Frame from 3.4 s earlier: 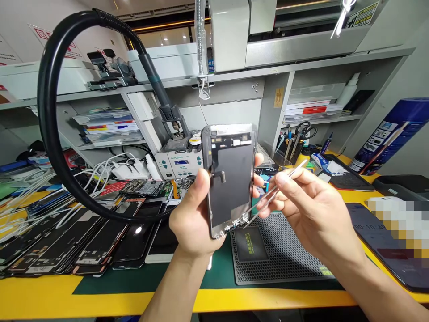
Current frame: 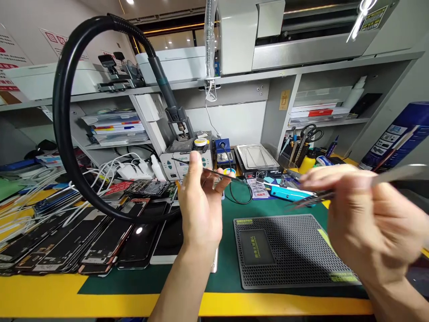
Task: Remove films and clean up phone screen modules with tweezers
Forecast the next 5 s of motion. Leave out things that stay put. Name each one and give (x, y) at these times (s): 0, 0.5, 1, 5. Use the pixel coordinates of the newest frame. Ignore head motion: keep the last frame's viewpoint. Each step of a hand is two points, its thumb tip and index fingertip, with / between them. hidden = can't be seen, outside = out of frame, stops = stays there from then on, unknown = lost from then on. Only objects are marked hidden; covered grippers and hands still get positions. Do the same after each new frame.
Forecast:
black phone screen module: (209, 173) (234, 168) (235, 166) (266, 209)
metal tweezers: (355, 185) (292, 185) (294, 181) hidden
left hand: (196, 154)/(207, 167) (220, 163)/(223, 173) (230, 176)/(222, 168) (275, 226)/(274, 193)
right hand: (335, 179)/(308, 189) (263, 185)/(275, 199) (268, 184)/(286, 199) unknown

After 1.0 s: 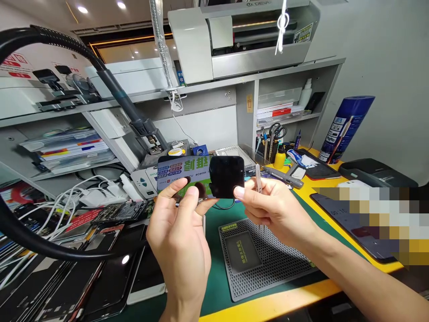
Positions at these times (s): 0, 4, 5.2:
black phone screen module: (201, 177) (239, 214) (234, 208)
metal tweezers: (259, 182) hidden (303, 223)
left hand: (196, 189)/(188, 181) (248, 232)/(245, 196) (241, 206)/(235, 192)

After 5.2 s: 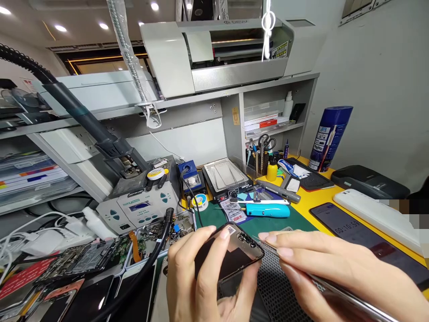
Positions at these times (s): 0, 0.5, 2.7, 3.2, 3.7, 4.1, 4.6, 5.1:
black phone screen module: (229, 258) (230, 264) (234, 275) (236, 275) (233, 267) (222, 249) (241, 273) (235, 296)
metal tweezers: (328, 286) (293, 272) hidden hidden hidden (243, 278) (284, 251) (285, 263)
left hand: (237, 248)/(228, 235) (239, 248)/(223, 239) (224, 261)/(213, 238) (226, 265)/(213, 241) (213, 256)/(207, 240) (210, 248)/(197, 239) (220, 269)/(222, 257) (209, 255)/(196, 227)
right hand: (288, 267)/(277, 260) (288, 306)/(268, 275) unknown

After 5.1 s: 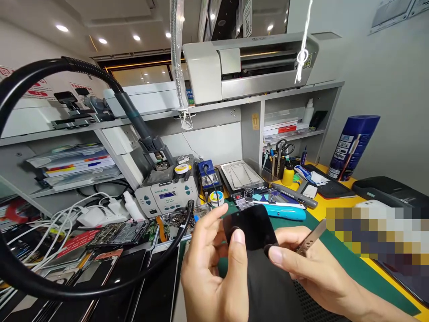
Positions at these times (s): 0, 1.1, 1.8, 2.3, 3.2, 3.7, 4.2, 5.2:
black phone screen module: (260, 264) (259, 275) (258, 275) (257, 275) (263, 290) (265, 287) (267, 285) (265, 295)
metal tweezers: (303, 248) (302, 261) (304, 260) (304, 260) (273, 220) (277, 221) (275, 216) (271, 222)
left hand: (241, 228)/(227, 210) (240, 237)/(237, 230) (240, 235)/(236, 231) (239, 234)/(235, 230) (261, 247)/(261, 253) (264, 252)/(263, 258) (264, 249)/(264, 258) (263, 251)/(268, 259)
right hand: (268, 250)/(292, 268) (271, 275)/(268, 286) (270, 274)/(274, 293) (269, 274)/(274, 289) (262, 235)/(263, 244) (262, 236)/(274, 246) (266, 233)/(272, 242) (262, 243)/(272, 250)

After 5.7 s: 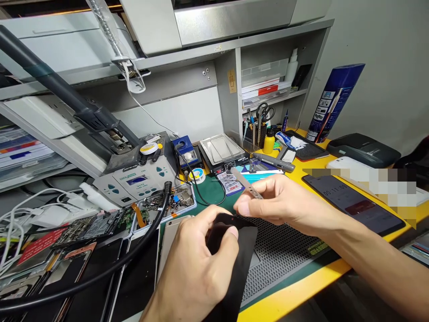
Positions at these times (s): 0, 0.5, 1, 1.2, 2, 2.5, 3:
right hand: (237, 208)/(246, 217) (235, 220)/(248, 224) (233, 219)/(246, 223) (232, 220)/(247, 223) (235, 218)/(247, 222) (237, 223)/(245, 226) (235, 220)/(249, 224)

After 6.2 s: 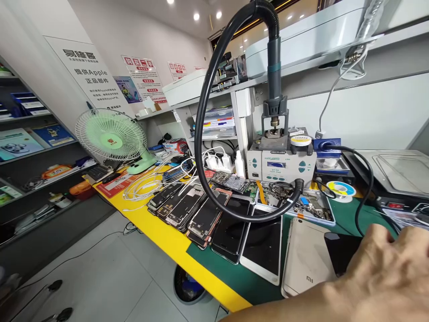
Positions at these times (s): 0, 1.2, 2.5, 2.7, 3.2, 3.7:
black phone screen module: hidden (337, 237) outside outside outside outside

